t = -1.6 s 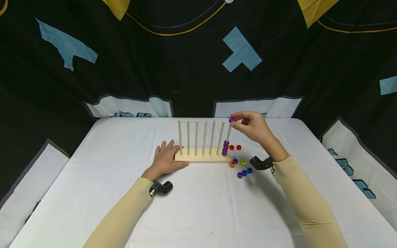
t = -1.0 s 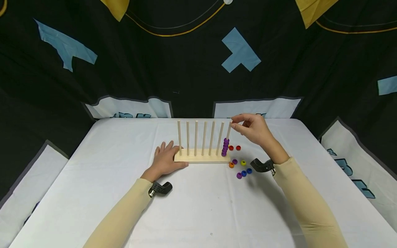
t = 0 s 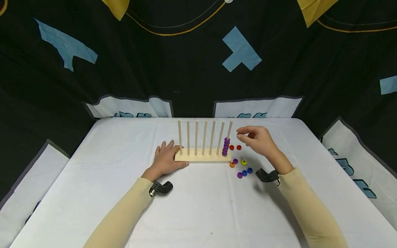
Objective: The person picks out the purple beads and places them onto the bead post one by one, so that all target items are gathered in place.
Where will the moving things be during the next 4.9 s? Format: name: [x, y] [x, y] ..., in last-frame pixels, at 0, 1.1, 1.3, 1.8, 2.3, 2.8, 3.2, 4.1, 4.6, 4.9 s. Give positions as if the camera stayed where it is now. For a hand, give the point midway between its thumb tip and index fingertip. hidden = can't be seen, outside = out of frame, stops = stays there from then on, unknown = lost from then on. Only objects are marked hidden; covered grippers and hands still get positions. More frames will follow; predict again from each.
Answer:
right hand: [232, 134] [232, 148] [233, 150] [232, 154] [231, 158] stops

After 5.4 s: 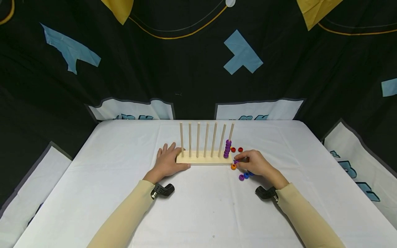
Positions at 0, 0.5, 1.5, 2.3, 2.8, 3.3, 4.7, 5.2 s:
purple bead: [236, 163] [238, 160] [240, 153] [241, 141] [241, 134] [240, 125] [233, 121] [233, 123]
right hand: [230, 162] [232, 160] [233, 154] [234, 142] [234, 134] [234, 126] [228, 122] [228, 124]

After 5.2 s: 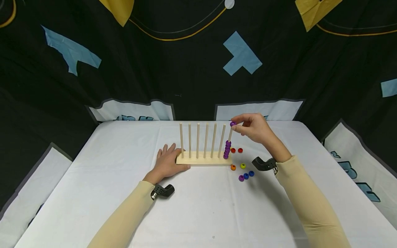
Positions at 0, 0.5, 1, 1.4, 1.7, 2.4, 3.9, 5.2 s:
purple bead: [233, 124] [232, 124] [229, 140] stops
right hand: [227, 125] [227, 125] [229, 124] [232, 127] [235, 133] [238, 154] [236, 177] [237, 173]

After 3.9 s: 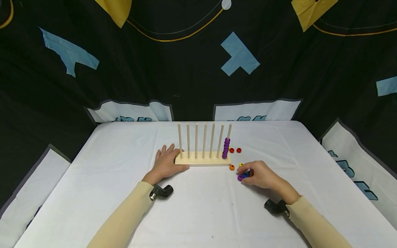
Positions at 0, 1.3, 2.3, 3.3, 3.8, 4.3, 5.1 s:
purple bead: [240, 178] [241, 172] [244, 160] [241, 126] [238, 121] [233, 120] [230, 122]
right hand: [235, 177] [236, 172] [238, 160] [234, 127] [231, 122] [227, 121] [224, 123]

